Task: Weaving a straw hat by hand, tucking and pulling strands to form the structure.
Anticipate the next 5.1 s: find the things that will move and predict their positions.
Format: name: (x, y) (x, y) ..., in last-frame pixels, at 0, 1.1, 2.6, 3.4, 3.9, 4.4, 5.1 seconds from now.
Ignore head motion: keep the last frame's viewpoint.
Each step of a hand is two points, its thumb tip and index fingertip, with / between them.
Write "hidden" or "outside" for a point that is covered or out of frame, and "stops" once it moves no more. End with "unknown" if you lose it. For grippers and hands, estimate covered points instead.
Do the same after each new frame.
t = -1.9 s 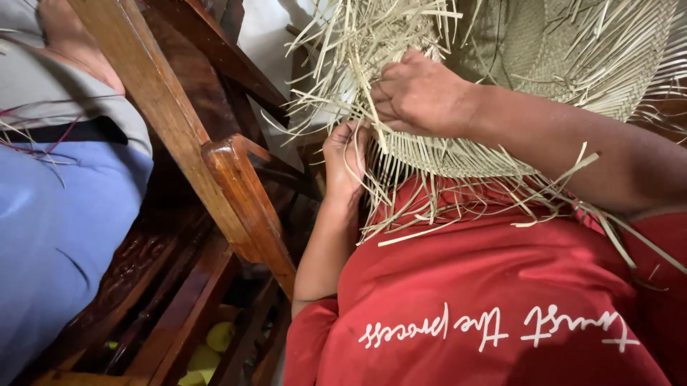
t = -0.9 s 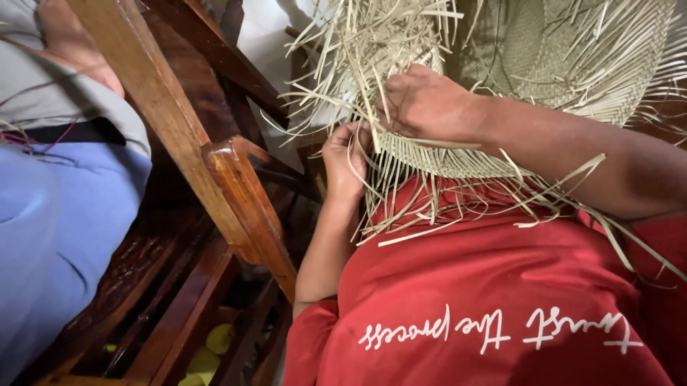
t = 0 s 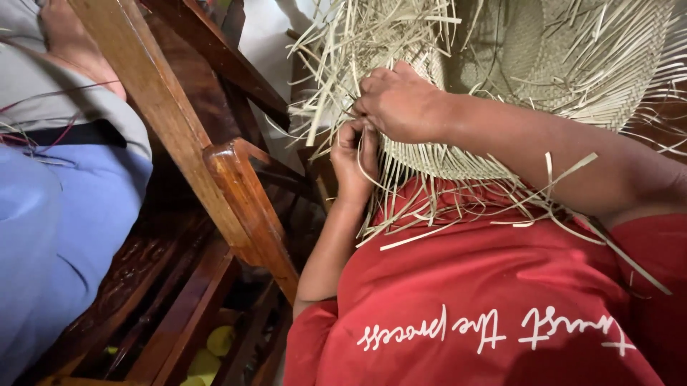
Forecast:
right hand: (364, 128)/(370, 118) (384, 115)/(381, 109) (386, 110)/(399, 113) (391, 141)/(388, 151) (378, 119)/(390, 121) (404, 115)/(381, 106) (364, 124)/(374, 120)

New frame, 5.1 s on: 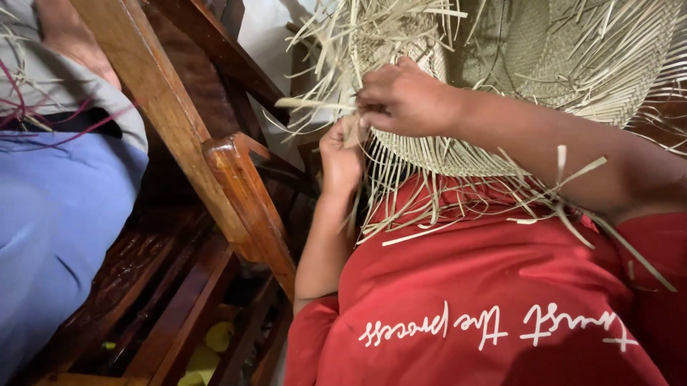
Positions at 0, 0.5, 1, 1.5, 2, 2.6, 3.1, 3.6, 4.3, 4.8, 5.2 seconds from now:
left hand: (363, 124)/(368, 125) (371, 130)/(362, 117) (368, 124)/(371, 121) (374, 120)/(375, 117) (371, 118)/(375, 114) (372, 118)/(375, 118) (374, 115)/(379, 118) (374, 114)/(374, 105) (376, 117)/(376, 118) stops
right hand: (365, 121)/(374, 117) (369, 123)/(363, 109) (370, 113)/(375, 108) (372, 114)/(376, 113) (388, 98)/(377, 95) (382, 105)/(382, 97) (385, 106)/(377, 93) (367, 103)/(364, 105) (403, 124)/(389, 126) (414, 154)/(416, 140) (393, 102)/(396, 104)

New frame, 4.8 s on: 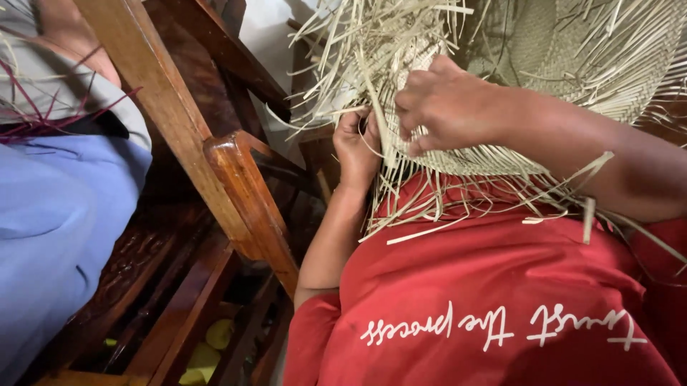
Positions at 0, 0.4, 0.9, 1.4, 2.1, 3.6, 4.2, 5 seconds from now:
left hand: (378, 115)/(376, 114) (376, 119)/(373, 115) (385, 121)/(383, 110) (369, 109)/(364, 131) (367, 120)/(372, 129) (367, 125)/(374, 121) (375, 129)/(377, 127) (368, 119)/(375, 122)
right hand: (414, 153)/(415, 139) (392, 101)/(395, 104) (374, 113)/(380, 103) (377, 148)/(366, 146) (390, 124)/(402, 121) (369, 111)/(374, 112) (369, 111)/(377, 109) (388, 112)/(393, 112)

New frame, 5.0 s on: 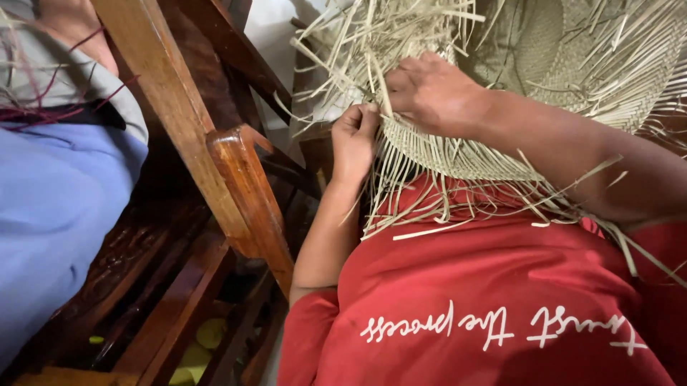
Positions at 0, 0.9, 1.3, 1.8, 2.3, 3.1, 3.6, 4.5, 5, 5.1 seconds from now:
left hand: (373, 116)/(380, 120) (377, 114)/(380, 119) (370, 111)/(379, 115) (385, 115)/(382, 125) (382, 122)/(383, 134) (386, 119)/(386, 128) (390, 114)/(384, 120) (389, 122)/(380, 117) (382, 127)/(379, 125) (373, 126)/(370, 125)
right hand: (393, 110)/(398, 110) (378, 98)/(385, 96) (387, 109)/(401, 110) (420, 163)/(421, 146) (471, 114)/(483, 102) (470, 114)/(470, 97) (419, 142)/(406, 136) (414, 126)/(406, 121) (383, 171)/(371, 167) (383, 181)/(369, 179)

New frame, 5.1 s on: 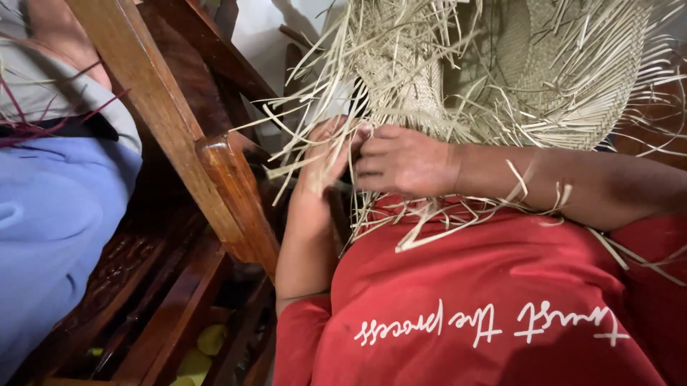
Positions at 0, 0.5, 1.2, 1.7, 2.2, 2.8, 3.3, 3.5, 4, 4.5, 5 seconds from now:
left hand: (359, 129)/(356, 128) (343, 124)/(356, 123) (356, 138)/(360, 125) (354, 127)/(353, 118) (359, 132)/(358, 122) (362, 125)/(361, 120) (353, 128)/(352, 119) (361, 125)/(359, 121) (358, 121)/(357, 119) (358, 118)/(363, 117) (361, 122)/(357, 108)
right hand: (368, 183)/(355, 182) (387, 123)/(377, 125) (382, 108)/(381, 110) (387, 114)/(369, 107) (360, 120)/(358, 115) (359, 116)/(361, 113) (379, 128)/(373, 127) (369, 122)/(361, 119) (373, 113)/(364, 110) (378, 115)/(375, 119) (353, 109)/(344, 106)

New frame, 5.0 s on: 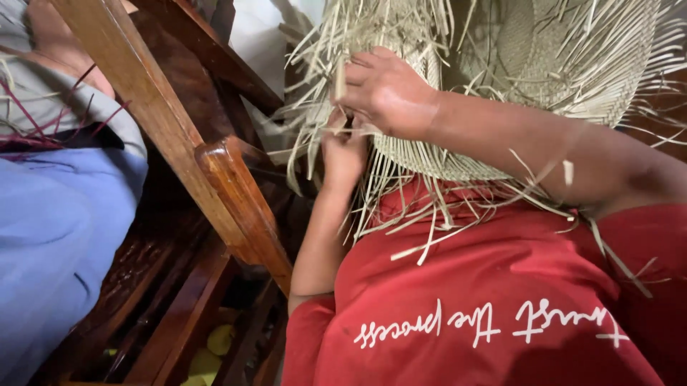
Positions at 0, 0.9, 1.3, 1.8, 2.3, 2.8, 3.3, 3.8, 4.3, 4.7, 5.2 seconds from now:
left hand: (363, 118)/(359, 103) (367, 109)/(370, 108) (367, 109)/(367, 115) (367, 110)/(364, 112) (381, 131)/(375, 136) (377, 131)/(374, 132) (363, 119)/(362, 127) (366, 129)/(364, 129) (365, 126)/(367, 124) (366, 125)/(366, 116) (361, 123)/(364, 123)
right hand: (354, 105)/(345, 102) (371, 96)/(365, 103) (392, 122)/(383, 118) (408, 151)/(397, 156) (387, 129)/(367, 123) (385, 133)/(372, 123) (394, 143)/(373, 141) (382, 155)/(366, 153) (378, 130)/(385, 127) (379, 107)/(382, 109) (391, 103)/(370, 102)

